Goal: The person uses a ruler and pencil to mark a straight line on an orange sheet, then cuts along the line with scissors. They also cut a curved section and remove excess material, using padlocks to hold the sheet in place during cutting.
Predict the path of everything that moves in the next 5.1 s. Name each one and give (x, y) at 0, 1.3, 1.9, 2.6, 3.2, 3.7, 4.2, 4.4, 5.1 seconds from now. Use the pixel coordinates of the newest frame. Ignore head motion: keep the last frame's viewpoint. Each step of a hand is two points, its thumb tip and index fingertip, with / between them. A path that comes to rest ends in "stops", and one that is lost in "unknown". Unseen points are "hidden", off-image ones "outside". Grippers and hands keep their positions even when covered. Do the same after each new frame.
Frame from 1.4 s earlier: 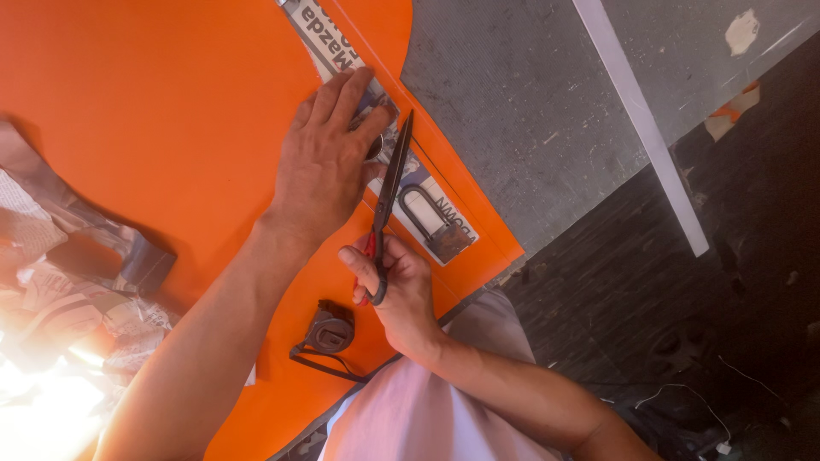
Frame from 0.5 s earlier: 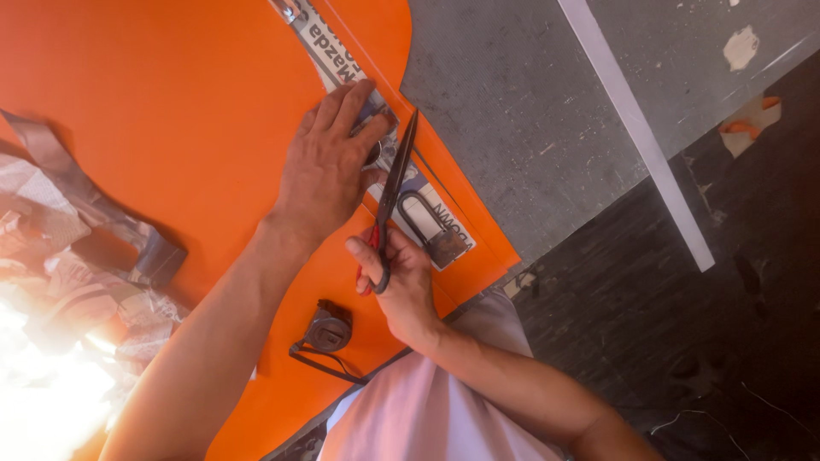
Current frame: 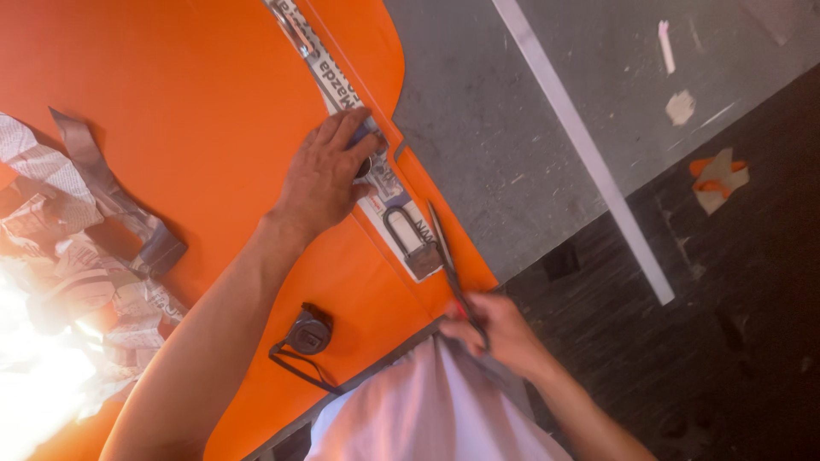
black scissors with red handle: (454, 278) (472, 223) (459, 212) (456, 204) (453, 200) (446, 188) (435, 170) (422, 148) (397, 115)
silver padlock: (305, 45) (287, 49) (288, 54) (315, 52) stops
left hand: (369, 193)/(381, 144) (275, 79)/(252, 32) (279, 83)/(256, 27) (348, 97)/outside stops
right hand: (451, 330)/(457, 325) (475, 278)/(480, 262) (449, 261)/(460, 244) (448, 255)/(459, 242) (445, 253)/(455, 236) (438, 241)/(448, 227) (430, 224)/(442, 209) (418, 205)/(431, 190) (390, 175)/(404, 164)

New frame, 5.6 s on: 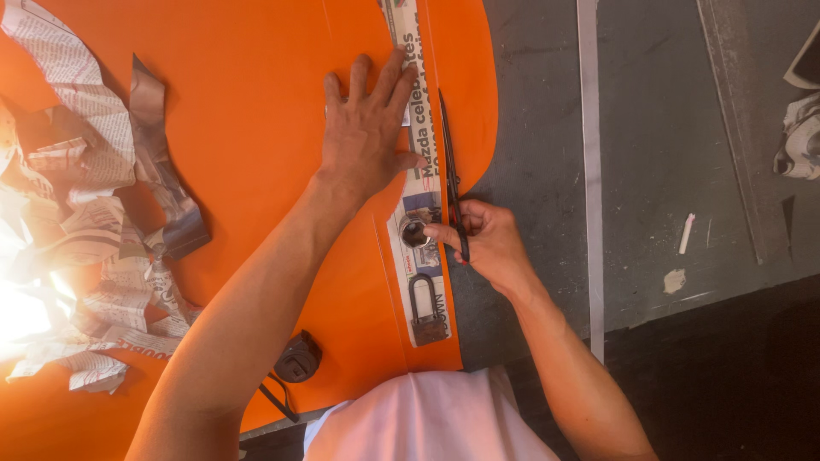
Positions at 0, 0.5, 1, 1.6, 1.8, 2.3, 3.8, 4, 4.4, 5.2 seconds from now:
black scissors with red handle: (454, 181) (451, 153) (449, 123) (443, 84) (441, 64) (442, 37) outside outside outside (518, 250)
curved orange offcut: hidden hidden hidden hidden hidden (475, 125) (475, 125) (475, 125) (475, 125) (535, 300)
left hand: (419, 171)/(406, 70) (421, 170)/(408, 69) (419, 167)/(409, 67) (421, 167)/(408, 62) (421, 168)/(409, 63) (421, 165)/(413, 60) (424, 161)/(409, 54) (425, 163)/(410, 57) (424, 162)/(411, 57) (430, 165)/(421, 50)
right hand: (428, 230)/(435, 225) (426, 204)/(435, 199) (422, 173)/(430, 168) (415, 135)/(427, 136) (413, 117)/(426, 119) (412, 94)/(429, 95) (403, 38)/(421, 41) (400, 25)/(420, 32) (400, 24)/(423, 27) (500, 295)/(508, 284)

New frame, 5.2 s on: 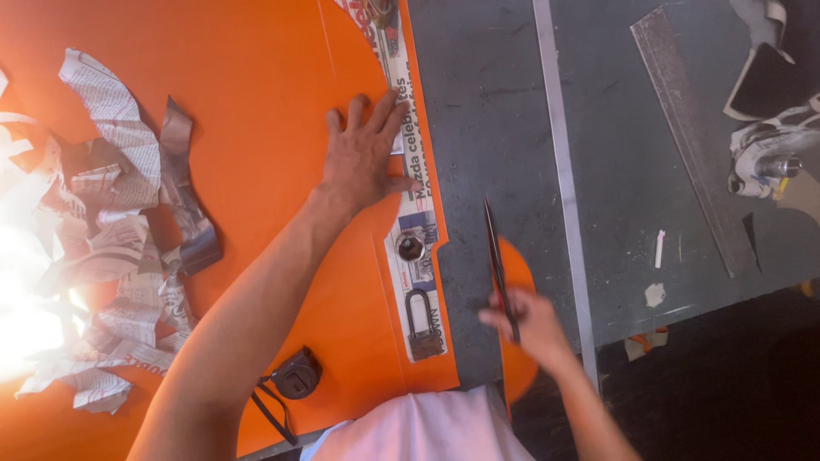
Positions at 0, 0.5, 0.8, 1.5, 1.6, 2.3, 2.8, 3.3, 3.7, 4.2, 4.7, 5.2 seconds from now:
black scissors with red handle: (500, 275) (541, 311) (526, 302) (515, 300) (513, 299) (501, 311) (416, 360) (330, 323) (319, 309) (314, 308) (312, 308) (320, 306)
chrome socket: (410, 247) (410, 247) (410, 247) (410, 247) (410, 247) (392, 247) (409, 226) stops
large orange sheet: (252, 205) (252, 205) (252, 205) (252, 205) (252, 205) (252, 205) (252, 205) (236, 201) (247, 201) (247, 203) (243, 206) (242, 209)
curved orange offcut: (518, 320) (531, 352) hidden hidden hidden hidden hidden hidden hidden hidden hidden hidden
left hand: (413, 195)/(401, 102) (389, 173)/(381, 116) (380, 160)/(404, 137) (389, 172)/(385, 107) (385, 169)/(393, 102) (388, 261)/(396, 227) (354, 289)/(332, 266) (321, 280)/(346, 245) (316, 282)/(347, 250) (314, 282)/(345, 250) stops
right hand: (485, 318)/(493, 309) (518, 345)/(529, 329) (509, 345)/(519, 328) (503, 346)/(513, 325) (502, 346)/(512, 326) (491, 356)/(503, 337) (399, 411)/(408, 394) (296, 365)/(301, 361) (269, 338)/(280, 340) (262, 332)/(275, 336) (262, 332)/(275, 341) (271, 330)/(282, 340)

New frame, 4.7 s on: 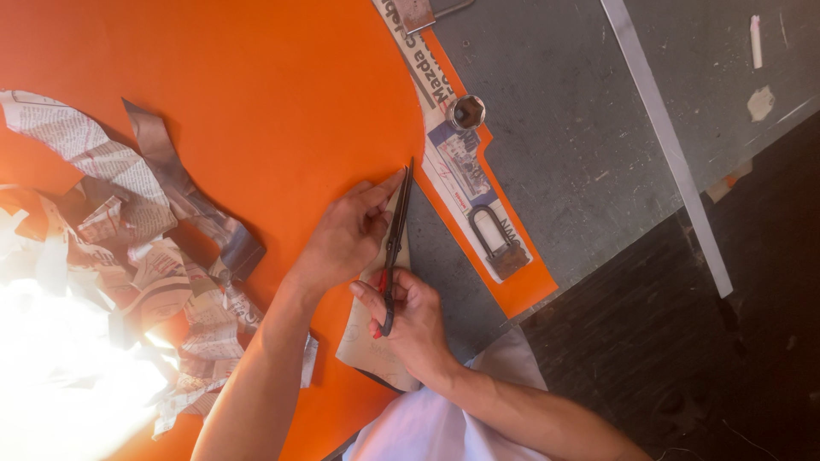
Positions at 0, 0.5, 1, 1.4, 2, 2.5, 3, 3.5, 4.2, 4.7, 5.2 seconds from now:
black scissors with red handle: (393, 247) (402, 243) (409, 237) (419, 229) (429, 209) (434, 195) (440, 173) (444, 150) (449, 120) (442, 102) (436, 86)
large orange sheet: (273, 168) (277, 173) (277, 179) (279, 182) (273, 185) (276, 179) (279, 173) (285, 171) (290, 173) (284, 172) (281, 173)
left hand: (384, 221)/(401, 174) (385, 227)/(405, 178) (384, 231)/(404, 182) (384, 229)/(402, 182) (385, 230)/(400, 180) (390, 225)/(397, 173) (395, 221)/(401, 169) (401, 219)/(404, 166) (402, 220)/(407, 164) (398, 223)/(405, 166) (397, 225)/(404, 168)
right hand: (356, 289)/(371, 293) (364, 284)/(377, 289) (377, 284)/(389, 285) (392, 279)/(403, 277) (408, 262)/(418, 256) (417, 248)/(430, 242) (427, 229)/(439, 222) (434, 208)/(445, 203) (440, 176)/(453, 177) (439, 160)/(450, 163) (434, 143)/(448, 148)

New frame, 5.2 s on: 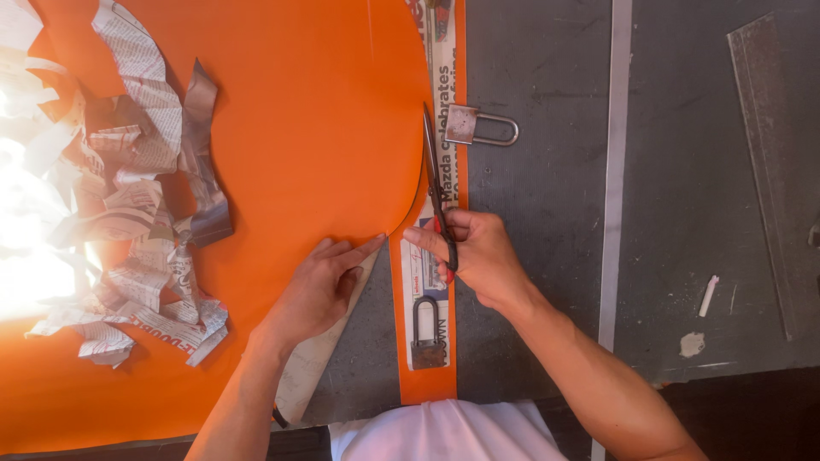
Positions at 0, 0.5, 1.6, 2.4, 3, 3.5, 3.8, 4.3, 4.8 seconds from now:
black scissors with red handle: (437, 192) (437, 163) (437, 107) (430, 77) (427, 56) (424, 39) (424, 25) (423, 11) (425, 5)
left hand: (350, 278)/(381, 235) (347, 273)/(378, 228) (344, 265)/(377, 219) (339, 262)/(370, 217) (339, 265)/(370, 222) (341, 265)/(370, 220) (340, 264)/(369, 218) (338, 264)/(371, 215) (340, 260)/(358, 212)
right hand: (412, 234)/(422, 242) (417, 209)/(425, 218) (421, 158)/(434, 164) (418, 130)/(427, 132) (421, 115)/(438, 112) (422, 101)/(441, 98) (426, 91)/(443, 86) (429, 78)/(442, 70) (428, 72)/(444, 64)

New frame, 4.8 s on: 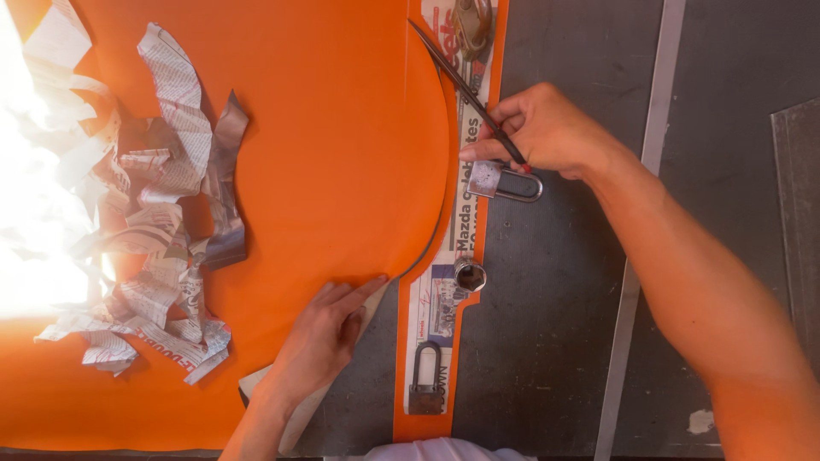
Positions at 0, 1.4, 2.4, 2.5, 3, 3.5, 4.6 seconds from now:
black scissors with red handle: (470, 96) (403, 96) (581, 169) (606, 121) outside outside outside
large orange sheet: (290, 225) (276, 221) (282, 195) stops
left hand: (354, 321)/(379, 274) (310, 311)/(301, 286) (384, 262)/(384, 246) (402, 177)/(384, 137) (464, 40)/outside (464, 36)/outside (464, 28)/outside
right hand: (465, 156)/(481, 148) (373, 129)/(390, 150) (575, 234)/(585, 212) (601, 185)/(612, 169) outside outside outside

